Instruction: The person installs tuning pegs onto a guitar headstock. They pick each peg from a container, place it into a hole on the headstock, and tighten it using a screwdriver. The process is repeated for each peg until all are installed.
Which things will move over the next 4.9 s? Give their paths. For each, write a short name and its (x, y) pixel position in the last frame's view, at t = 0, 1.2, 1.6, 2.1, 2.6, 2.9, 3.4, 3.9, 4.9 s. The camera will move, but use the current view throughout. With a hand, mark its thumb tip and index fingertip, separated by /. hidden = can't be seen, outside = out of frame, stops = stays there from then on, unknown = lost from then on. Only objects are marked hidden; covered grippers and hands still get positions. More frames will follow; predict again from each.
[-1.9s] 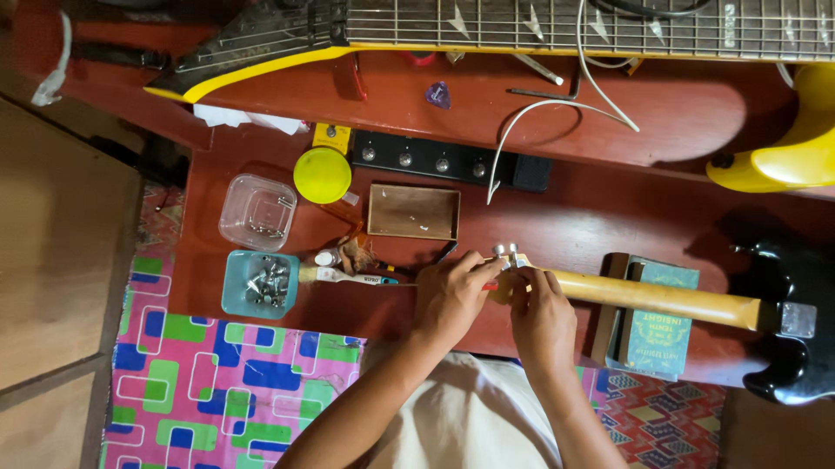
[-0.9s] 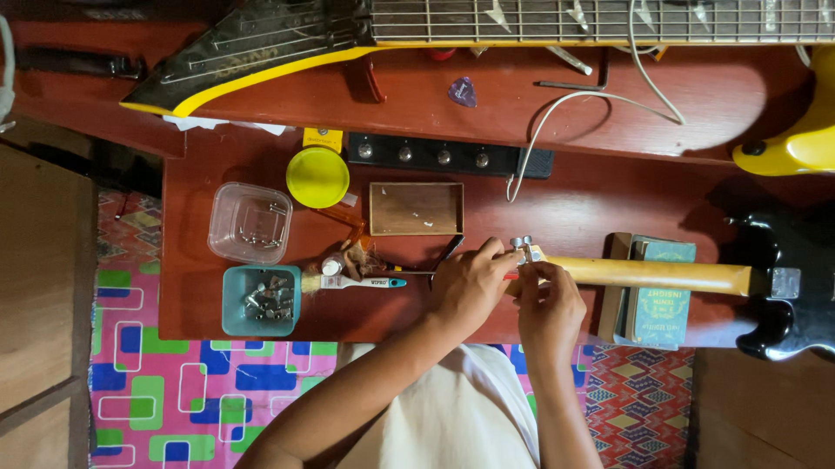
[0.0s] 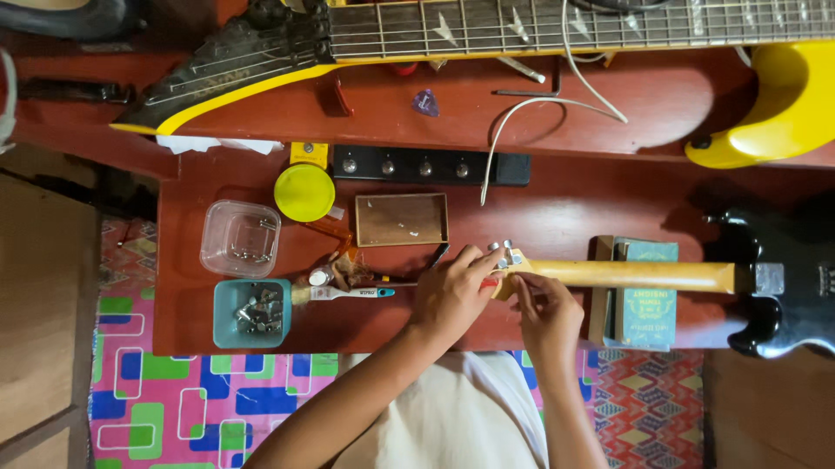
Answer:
red-handled screwdriver: (485, 283) (610, 272) (605, 268) (602, 262) (590, 261) (590, 268) (575, 262) (571, 258) (579, 260)
left hand: (495, 280)/(508, 251) (508, 272)/(517, 261) (508, 271)/(515, 257) (508, 271)/(512, 259) (516, 269)/(516, 260) (618, 285)/(618, 254) (605, 273)/(611, 252) (599, 267)/(602, 243) (619, 274)/(620, 254)
right hand: (513, 279)/(515, 276) (606, 264)/(585, 269) (601, 257)/(580, 267) (592, 254)/(584, 261) (566, 256)/(570, 267) (552, 268)/(563, 261) (566, 274)/(567, 269) (558, 266)/(569, 250) (563, 265)/(585, 260)

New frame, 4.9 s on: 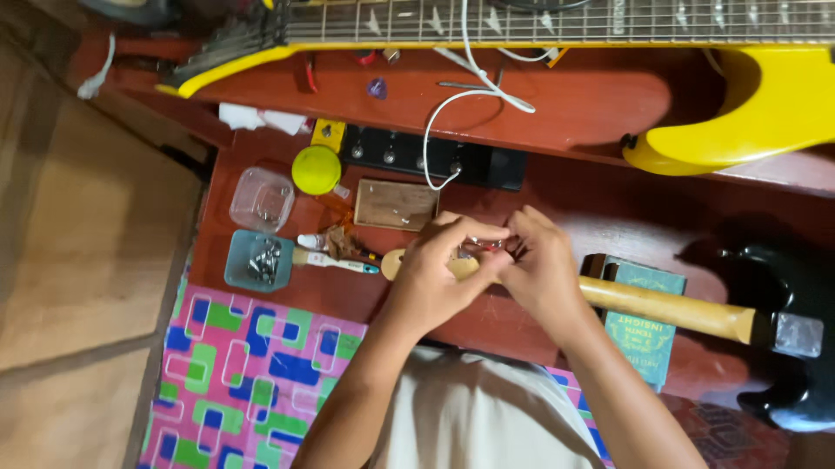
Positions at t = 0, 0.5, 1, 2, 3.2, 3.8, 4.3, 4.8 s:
red-handled screwdriver: (489, 245) (486, 241) (501, 242) (348, 245) (160, 276) (335, 272) (422, 237) (412, 247)
chrome tuning peg: hidden hidden hidden hidden (244, 269) (381, 288) (447, 248) (445, 248)
left hand: (505, 256)/(506, 236) (497, 255)/(498, 236) (507, 250)/(514, 239) (350, 247)/(370, 233) (174, 279)/(187, 268) (356, 284)/(357, 280) (437, 241)/(434, 247) (437, 255)/(430, 240)
right hand: (492, 255)/(510, 252) (485, 249)/(506, 248) (491, 253)/(503, 266) (485, 296)/(497, 291) (224, 271)/(223, 278) (365, 304)/(370, 290) (445, 263)/(443, 253) (453, 266)/(448, 245)

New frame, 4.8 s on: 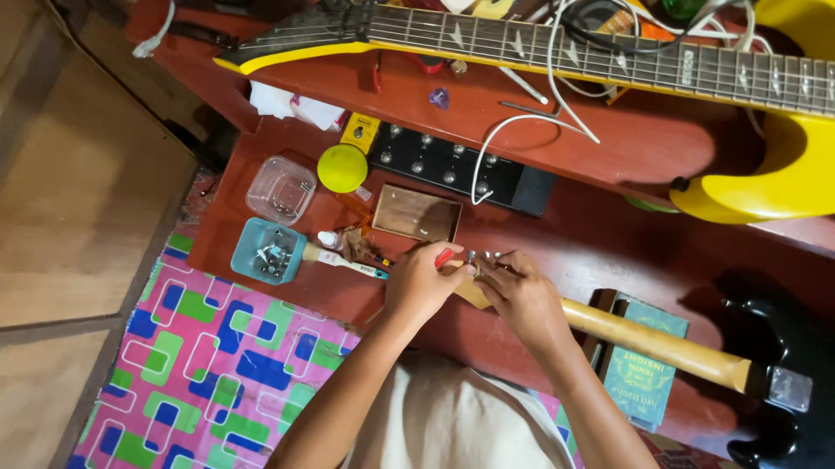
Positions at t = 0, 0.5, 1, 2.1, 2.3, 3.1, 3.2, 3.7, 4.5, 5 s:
red-handled screwdriver: (444, 258) (445, 266) (446, 268) (198, 266) (200, 263) (224, 271) (224, 271) (226, 271) (187, 270) (376, 323)
left hand: (470, 270)/(461, 254) (463, 276)/(464, 253) (466, 275)/(465, 250) (210, 264)/(216, 259) (208, 268)/(215, 253) (228, 277)/(225, 269) (227, 278)/(225, 269) (231, 275)/(232, 268) (211, 269)/(228, 262) (408, 329)/(416, 328)
right hand: (479, 283)/(476, 262) (487, 298)/(484, 276) (485, 301)/(486, 278) (286, 265)/(288, 264) (272, 254)/(276, 250) (312, 253)/(305, 262) (314, 254)/(306, 261) (313, 252)/(305, 258) (245, 280)/(255, 274) (439, 344)/(442, 339)

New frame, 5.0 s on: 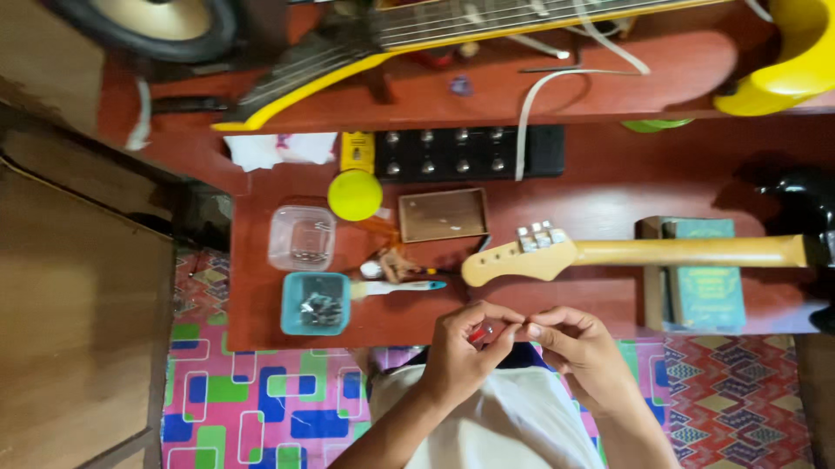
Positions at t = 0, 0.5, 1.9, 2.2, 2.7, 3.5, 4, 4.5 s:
red-handled screwdriver: (478, 334) (553, 319) (520, 265) (519, 262) (520, 260) (525, 296) (694, 282) (635, 242)
left hand: (513, 327)/(521, 322) (580, 298)/(584, 297) (520, 259)/(532, 246) (521, 255)/(533, 243) (525, 253)/(533, 241) (558, 275)/(559, 265) (535, 259)/(541, 248) (537, 251)/(539, 250)
right hand: (533, 331)/(534, 325) (583, 304)/(571, 297) (539, 255)/(542, 260) (537, 253)/(535, 257) (539, 251)/(543, 254) (529, 332)/(527, 305) (663, 267)/(642, 275) (613, 237)/(602, 243)

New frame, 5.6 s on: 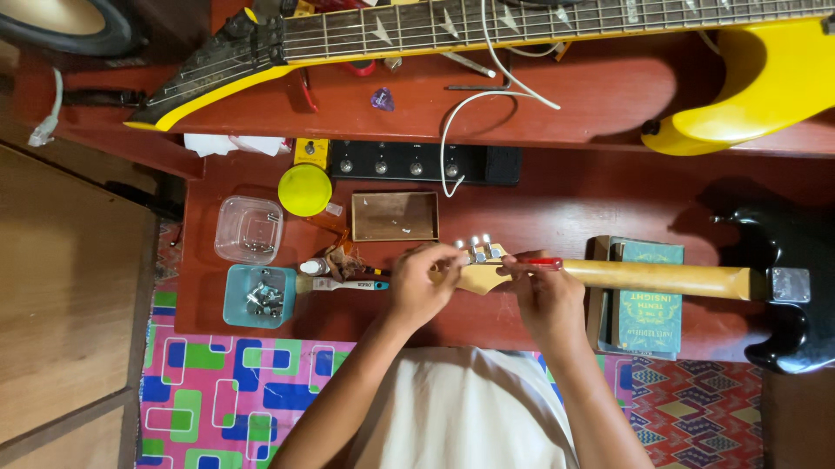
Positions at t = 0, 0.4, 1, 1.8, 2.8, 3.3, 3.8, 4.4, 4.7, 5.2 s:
red-handled screwdriver: (532, 263) (524, 265) (512, 262) (521, 256) (491, 250) (501, 267) (511, 264) (273, 282) (182, 300) (152, 308)
left hand: (465, 264)/(469, 261) (543, 271)/(545, 258) (519, 271)/(530, 257) (545, 270)/(546, 248) (499, 263)/(512, 236) (513, 293)/(514, 265) (518, 281)/(512, 257) (286, 287)/(289, 301) (189, 315)/(193, 309) (155, 321)/(162, 323)
right hand: (510, 264)/(507, 267) (517, 276)/(515, 268) (506, 264)/(514, 267) (502, 260)/(520, 259) (487, 270)/(511, 254) (512, 275)/(529, 270) (519, 274)/(541, 265) (470, 336)/(460, 343) (269, 335)/(276, 337) (241, 307)/(245, 306)

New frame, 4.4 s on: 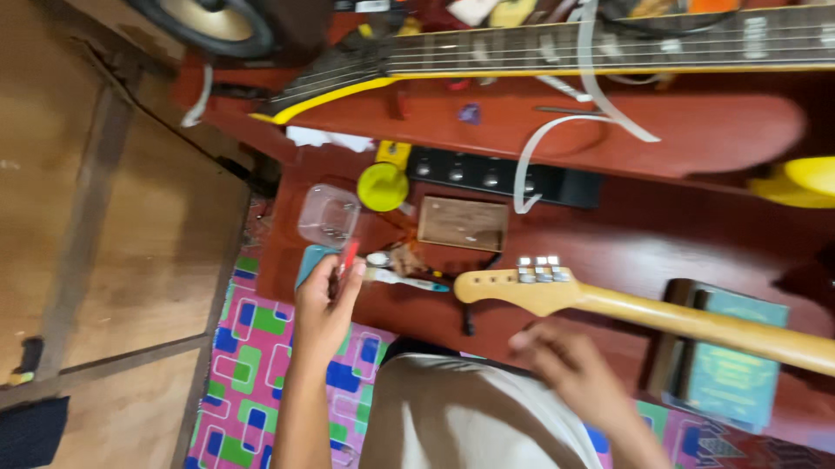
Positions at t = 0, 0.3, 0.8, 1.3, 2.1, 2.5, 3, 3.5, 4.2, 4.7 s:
red-handled screwdriver: (348, 258) (269, 261) (245, 264) (295, 291) (494, 239) (492, 238) (493, 249) (470, 255) (264, 302) (268, 269)
chrome tuning peg: hidden hidden (316, 271) (340, 333) (501, 270) stops
left hand: (359, 265)/(359, 278) (273, 275)/(277, 270) (246, 275)/(251, 278) (307, 313)/(310, 313) (509, 253)/(484, 261) (508, 255)/(495, 258) (508, 257)/(488, 263) (492, 267)/(467, 271) (272, 304)/(271, 305) (276, 274)/(279, 267)
right hand: (522, 345)/(510, 350) (334, 307)/(339, 309) (314, 277)/(317, 277) (334, 340)/(333, 332) (503, 286)/(504, 271) (504, 283)/(508, 271) (511, 289)/(509, 273) (533, 293)/(530, 273) (364, 304)/(361, 299) (354, 263)/(352, 273)

